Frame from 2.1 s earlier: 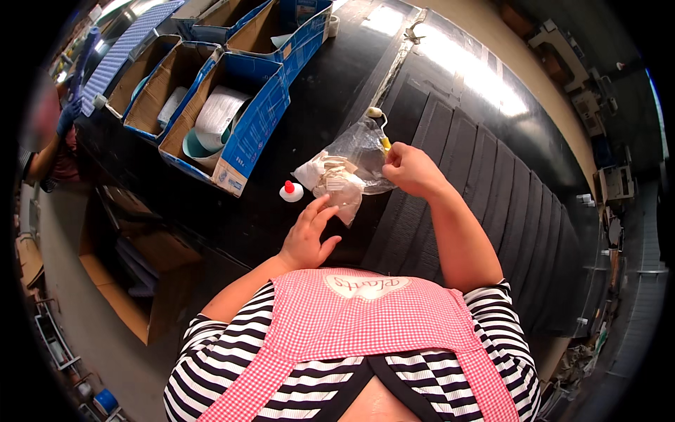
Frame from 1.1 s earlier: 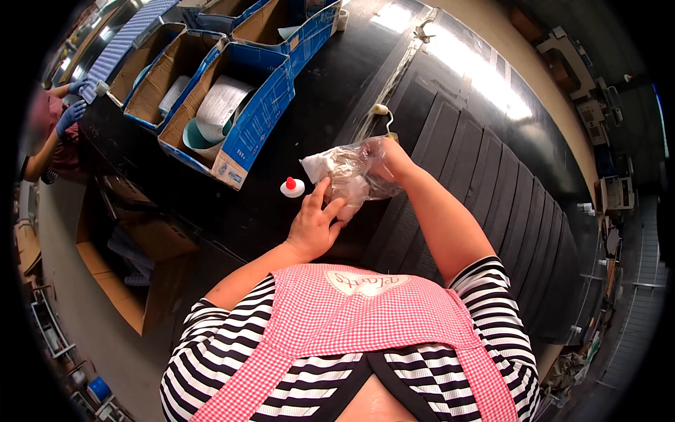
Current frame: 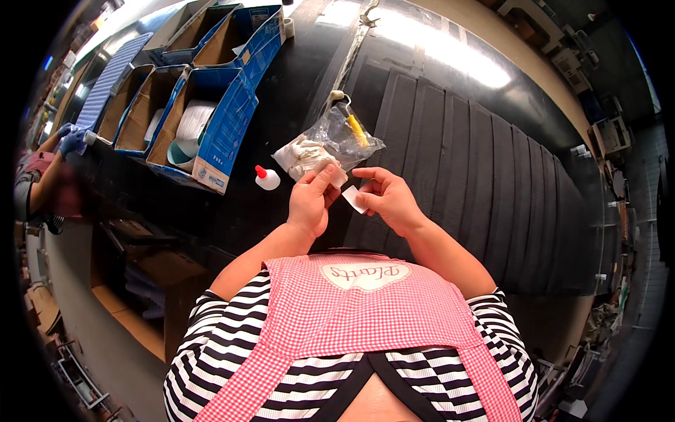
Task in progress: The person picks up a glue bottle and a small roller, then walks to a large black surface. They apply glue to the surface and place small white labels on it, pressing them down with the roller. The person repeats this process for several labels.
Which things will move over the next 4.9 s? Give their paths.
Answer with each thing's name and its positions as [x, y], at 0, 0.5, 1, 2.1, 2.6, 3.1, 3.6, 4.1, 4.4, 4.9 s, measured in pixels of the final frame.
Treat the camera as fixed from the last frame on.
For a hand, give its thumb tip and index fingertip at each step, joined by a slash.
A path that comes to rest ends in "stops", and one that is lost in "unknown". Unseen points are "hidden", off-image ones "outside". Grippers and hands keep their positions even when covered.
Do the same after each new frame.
clear plastic bag of labels: [325, 149] [325, 149] [325, 149] [325, 149] [325, 149] [325, 149] [324, 143] [306, 145] [301, 144] [301, 144]
white glue bottle: [268, 179] [268, 179] [268, 179] [268, 179] [271, 180] [288, 190] [298, 157] [264, 147] [336, 181] [404, 209]
red bottle cap: [260, 172] [260, 172] [260, 172] [260, 172] [267, 173] [276, 178] [287, 137] [243, 128] [319, 151] [392, 181]
small yellow-handled roller: [351, 119] [351, 119] [351, 119] [351, 119] [348, 120] [383, 147] [360, 157] [340, 169] stops
small stack of white labels: [339, 179] [341, 188] [332, 190] [289, 206] [281, 192] [294, 203] [300, 167] [263, 154] [324, 189] [379, 190]
left hand: [328, 167]/[334, 163] [334, 181]/[345, 179] [335, 193]/[341, 188] [292, 206]/[302, 208] [283, 195]/[287, 188] [299, 208]/[304, 200] [304, 170]/[310, 168] [269, 155]/[277, 152] [329, 194]/[338, 192] [381, 193]/[396, 197]
right hand: [358, 193]/[355, 178] [348, 189]/[351, 174] [345, 193]/[350, 179] [361, 174]/[359, 170] [352, 136]/[361, 127] [376, 158]/[383, 156] [351, 171]/[360, 165] [333, 190]/[343, 175] [364, 197]/[359, 187] [408, 211]/[392, 202]

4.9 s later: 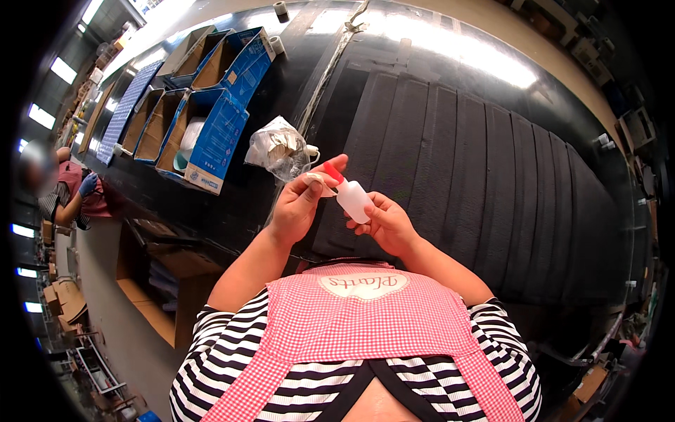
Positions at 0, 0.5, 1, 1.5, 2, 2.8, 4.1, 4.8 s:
white glue bottle: [354, 200] [337, 210] [338, 198] [333, 202] [313, 221] [317, 222] [231, 202] [283, 204]
red bottle cap: [332, 172] [332, 170] [332, 167] [359, 181] hidden hidden hidden [248, 192]
small stack of white labels: [315, 180] [311, 177] [295, 160] [332, 227] [295, 212] [305, 212] [235, 221] [289, 230]
left hand: [317, 184]/[336, 188] [317, 179]/[328, 177] [300, 163]/[315, 165] [334, 232]/[341, 232] [293, 210]/[303, 228] [302, 213]/[313, 230] [242, 224]/[250, 218] [304, 233]/[307, 229]
right hand: [366, 205]/[355, 197] [331, 222]/[340, 205] [329, 198]/[334, 188] [357, 177]/[362, 195] [343, 204]/[361, 210] [359, 213]/[374, 208] [258, 207]/[254, 197] [293, 212]/[289, 192]

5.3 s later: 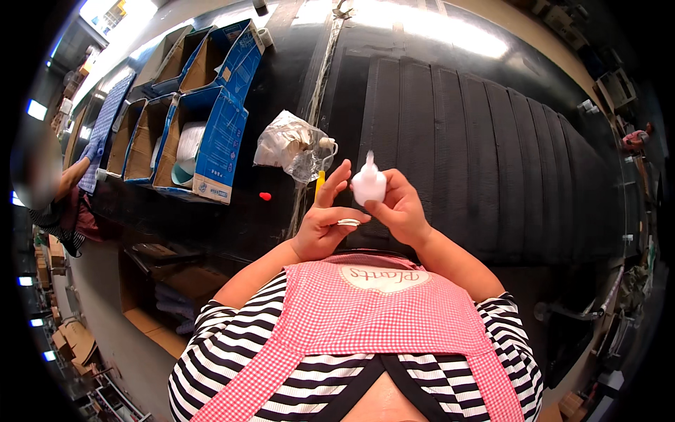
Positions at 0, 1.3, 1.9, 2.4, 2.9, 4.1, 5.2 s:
white glue bottle: [368, 184] [411, 121] [410, 117] [410, 119] [409, 126] [416, 123] [411, 134]
small stack of white labels: [348, 223] [365, 216] stops
right hand: [368, 203]/[370, 185] [399, 118]/[402, 121] [400, 114]/[402, 117] [399, 116]/[402, 118] [398, 124]/[401, 127] [405, 119]/[409, 121] [399, 133]/[405, 135]

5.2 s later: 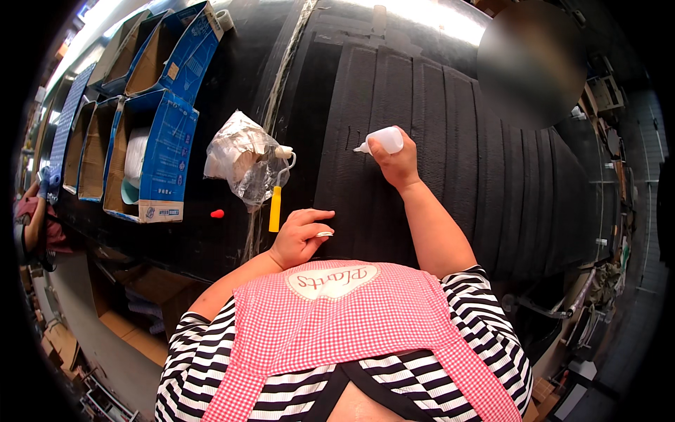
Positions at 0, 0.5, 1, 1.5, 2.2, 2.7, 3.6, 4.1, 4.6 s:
white glue bottle: [384, 141] [387, 128] [383, 128] [385, 133] [316, 120] [312, 118] [411, 101] stops
small stack of white labels: [325, 234] [323, 234] [324, 234] [325, 234] [323, 233] [325, 235] [324, 231] [318, 202] [318, 205]
right hand: [370, 140]/[376, 142] [373, 125]/[379, 126] [370, 126]/[376, 128] [372, 131]/[376, 133] [326, 112]/[307, 128] [318, 113]/[307, 127] [422, 109]/[402, 103] [334, 197]/[333, 189] [357, 189]/[354, 187]

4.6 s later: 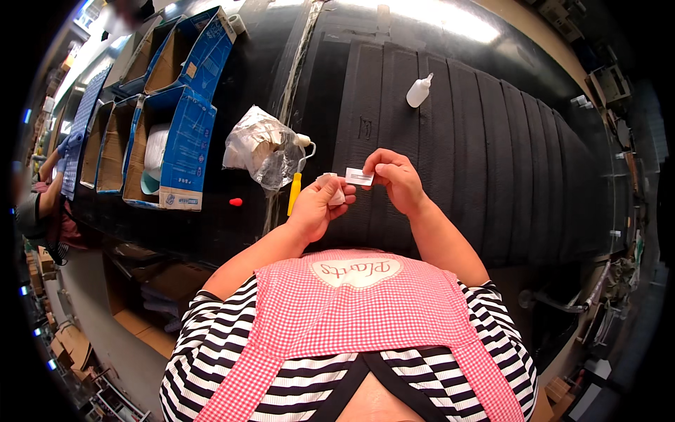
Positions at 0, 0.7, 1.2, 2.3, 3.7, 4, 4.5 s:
small yellow-handled roller: [297, 175] [297, 175] [297, 175] [297, 175] [369, 141] [368, 153] [367, 144]
small stack of white labels: [333, 191] [332, 178] [327, 176] [296, 197] [331, 219] stops
single white label: [360, 177] [358, 169] [363, 133] [365, 128] stops
left hand: [335, 177]/[344, 181] [348, 178]/[346, 174] [342, 175]/[341, 174] [312, 198]/[315, 196] [338, 224]/[342, 220] stops
right hand: [370, 173]/[366, 170] [362, 166]/[363, 165] [369, 131]/[371, 131] [327, 193]/[327, 187] [366, 162]/[372, 139] [366, 173]/[372, 150] [369, 160]/[372, 139]

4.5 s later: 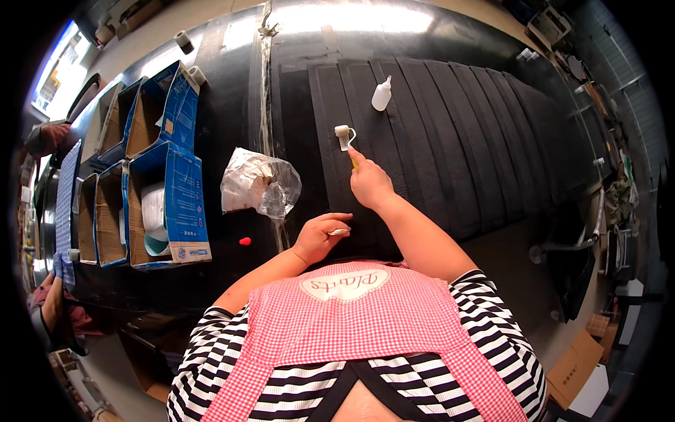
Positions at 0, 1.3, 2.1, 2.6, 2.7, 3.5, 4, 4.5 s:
white glue bottle: [381, 96] [381, 96] [381, 96] [381, 96] [381, 96] [383, 96] [402, 126] [395, 125]
small yellow-handled roller: [351, 155] [354, 177] [353, 162] [368, 177] [367, 185] [334, 205] stops
small stack of white labels: [339, 232] [338, 232] [337, 231] [321, 216] [318, 212] [331, 219] stops
left hand: [347, 235]/[348, 230] [347, 235]/[349, 231] [346, 234]/[348, 230] [337, 219]/[341, 216] [335, 211]/[341, 208] [344, 222]/[349, 220] stops
right hand: [356, 170]/[353, 151] [357, 193]/[357, 171] [356, 180]/[355, 157] [369, 197]/[373, 179] [365, 206]/[367, 190] [375, 109]/[390, 95] [402, 120]/[403, 117] [386, 133]/[389, 124]

